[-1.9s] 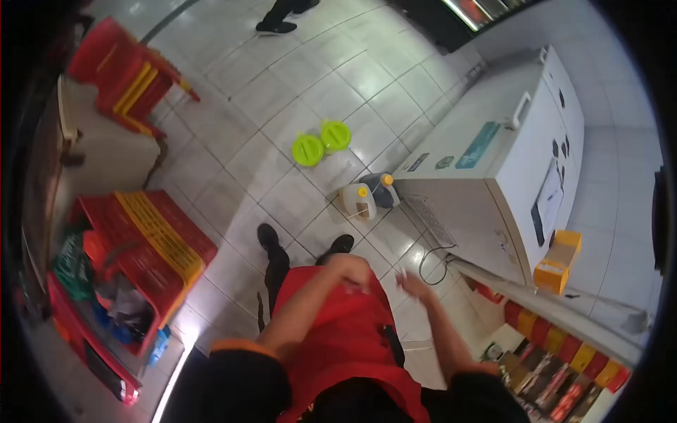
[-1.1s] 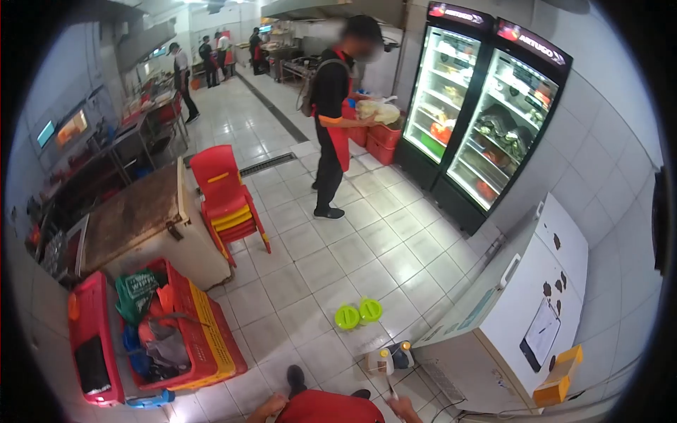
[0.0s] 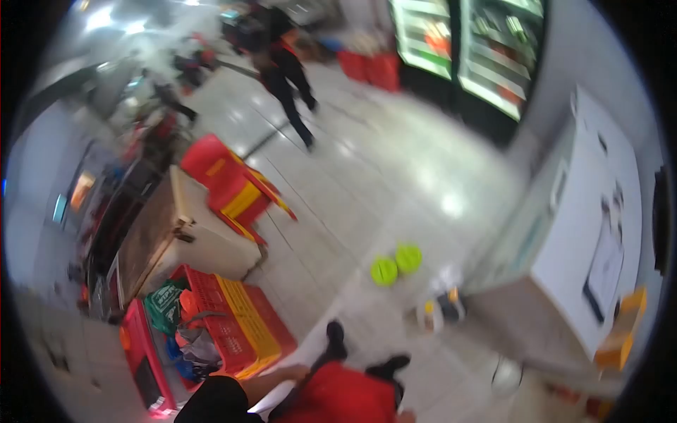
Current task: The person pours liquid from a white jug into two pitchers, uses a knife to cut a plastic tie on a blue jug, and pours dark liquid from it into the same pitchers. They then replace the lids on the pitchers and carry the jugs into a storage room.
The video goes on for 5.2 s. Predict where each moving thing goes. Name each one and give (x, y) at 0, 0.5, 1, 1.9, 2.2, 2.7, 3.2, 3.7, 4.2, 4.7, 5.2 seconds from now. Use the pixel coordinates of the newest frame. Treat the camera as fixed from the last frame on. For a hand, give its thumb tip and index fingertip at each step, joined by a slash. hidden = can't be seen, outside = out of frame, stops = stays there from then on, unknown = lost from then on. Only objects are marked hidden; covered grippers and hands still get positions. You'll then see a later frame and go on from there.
knife with white handle: (428, 375) (439, 359) (463, 278) (437, 298) (438, 297) (439, 296) (437, 294) (442, 295) (438, 266) (416, 237) (406, 271)
green pitcher lid: (384, 271) (384, 271) (384, 271) (383, 274) (383, 272) (383, 273) (381, 266) (356, 259) (369, 262) (356, 282) (347, 275)
green pitcher lid: (408, 257) (408, 257) (408, 257) (408, 257) (408, 257) (408, 257) (408, 257) (408, 257) (408, 257) (406, 255) (363, 300)
left hand: (299, 384)/(303, 381) (348, 347)/(347, 348) (429, 341)/(434, 339) (382, 264)/(383, 263) (377, 270)/(381, 267) (379, 269)/(384, 268) (377, 261)/(382, 256) (352, 260)/(355, 255) (361, 261)/(364, 256) (350, 282)/(355, 281) (337, 280)/(340, 279)
right hand: (393, 406)/(399, 410) (432, 356)/(434, 360) (441, 293)/(449, 297) (424, 312)/(430, 307) (427, 310)/(433, 307) (429, 310)/(433, 305) (427, 310)/(431, 302) (428, 310)/(431, 302) (419, 286)/(426, 281) (410, 254)/(417, 251) (371, 301)/(367, 298)

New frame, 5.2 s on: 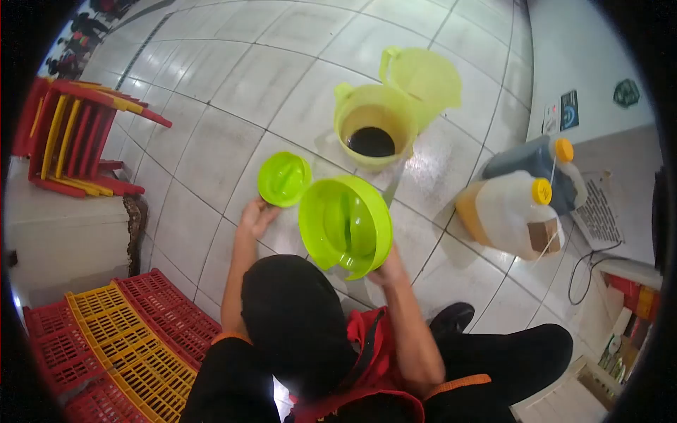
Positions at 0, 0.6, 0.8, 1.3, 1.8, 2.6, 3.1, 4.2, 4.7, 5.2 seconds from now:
knife with white handle: (410, 129) (399, 210) (412, 205) (415, 215) stops
white plastic jug with cardboard tag: (508, 216) (508, 216) (508, 216) (508, 216) (508, 213) (513, 191) (503, 172) (509, 172) (514, 170) (513, 167)
yellow screw cap with black marking: (542, 191) (542, 191) (541, 198) (537, 188) (485, 182) (415, 178) stops
left hand: (266, 198)/(272, 191) (478, 163)/(490, 141) (529, 205)/(548, 190) (547, 204)/(542, 181) (532, 186)/(528, 167) (472, 170)/(477, 174) (471, 172)/(472, 165) (463, 163)/(478, 164) (464, 162)/(487, 165) (472, 162)/(503, 171)
right hand: (372, 221)/(353, 216) (395, 231)/(407, 228) (398, 247)/(405, 241) (569, 264)/(579, 235) (548, 250)/(555, 224) (567, 174)/(566, 149) (506, 113)/(514, 88) (475, 84)/(484, 80) (466, 79)/(476, 78) (461, 80)/(471, 72)

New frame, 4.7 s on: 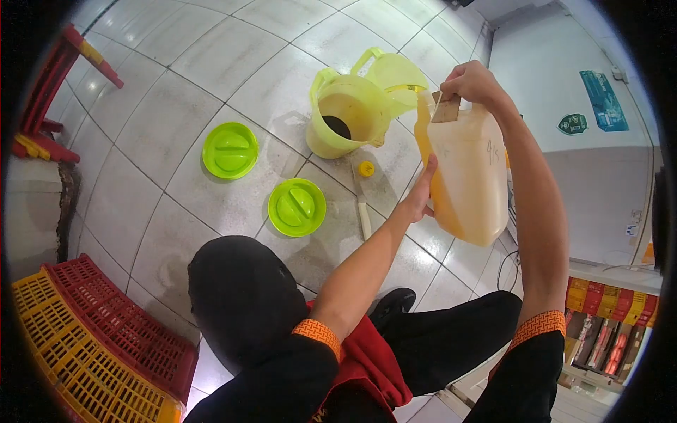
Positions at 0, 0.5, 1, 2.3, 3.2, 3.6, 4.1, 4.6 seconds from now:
left hand: (431, 155)/(440, 163) (435, 157)/(454, 169) (431, 157)/(450, 171) unknown

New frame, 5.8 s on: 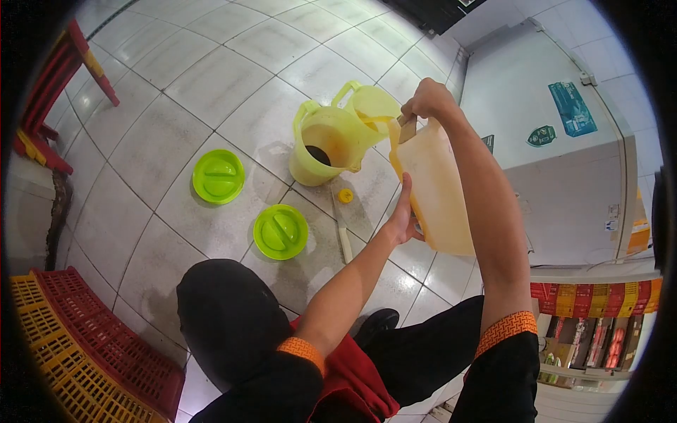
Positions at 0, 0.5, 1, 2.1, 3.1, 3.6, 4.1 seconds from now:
white plastic jug with cardboard tag: (435, 187) (434, 186) (424, 183) (427, 190) (444, 223) (445, 228) (445, 228)
yellow screw cap with black marking: (346, 196) (346, 196) (346, 196) hidden (423, 165) (457, 194) (458, 196)
left hand: (402, 174)/(425, 187) (403, 173)/(429, 189) (403, 173)/(428, 192) (363, 167)/(362, 166) (424, 175)/(421, 165) (450, 202)/(465, 189) (458, 194)/(467, 175)
right hand: (410, 114)/(419, 110) (410, 114)/(418, 111) (411, 118)/(412, 111) (451, 163)/(449, 170) (457, 226)/(453, 218) stops

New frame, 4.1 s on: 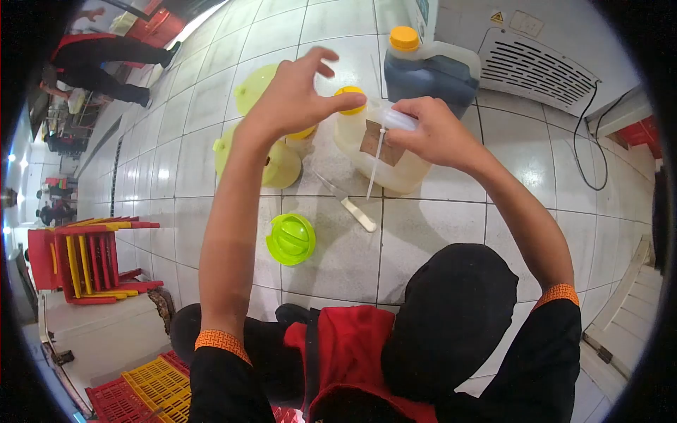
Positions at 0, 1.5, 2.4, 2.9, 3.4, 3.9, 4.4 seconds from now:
left hand: (340, 102)/(341, 66) (344, 94)/(325, 79) (352, 112)/(356, 84) (345, 115)/(363, 79) (351, 71)/(348, 57) (352, 114)/(335, 93) (346, 124)/(334, 84)

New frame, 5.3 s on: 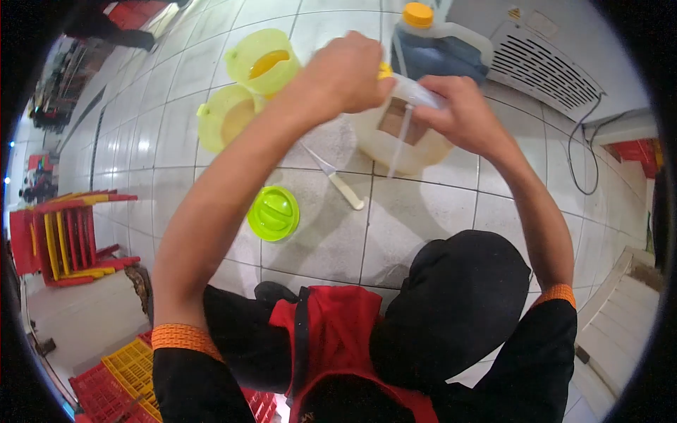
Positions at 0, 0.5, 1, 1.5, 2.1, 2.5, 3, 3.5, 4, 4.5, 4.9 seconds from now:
knife with white handle: (333, 176) (333, 176) (333, 176) (333, 176) (333, 176) (324, 167) (428, 210) (457, 89) (434, 85) (432, 79) (461, 83)
white plastic jug with cardboard tag: (402, 129) (500, 144) (512, 148) stops
yellow screw cap with black marking: (385, 72) (509, 110) hidden hidden hidden (536, 120) stops
blue jug with orange-yellow cap: (439, 53) (439, 53) (432, 70) (449, 67) (399, 99) stops
left hand: (394, 82)/(363, 69) (435, 157)/(401, 137) (233, 304)/(211, 299) (259, 271)/(265, 237) (268, 167)/(268, 159) (285, 120)/(295, 103) (324, 105)/(340, 80) (415, 114)/(411, 86) (414, 107)/(410, 86) (413, 94)/(407, 85) (411, 93)/(401, 93)
right hand: (419, 113)/(423, 97) (537, 147)/(529, 128) (409, 14)/(436, 13) (428, 17)/(431, 11) (448, 95)/(406, 93) (335, 197)/(334, 177) (423, 225)/(430, 213) (452, 123)/(450, 122) (432, 129)/(446, 125) (442, 114)/(453, 102) (452, 115)/(446, 120)

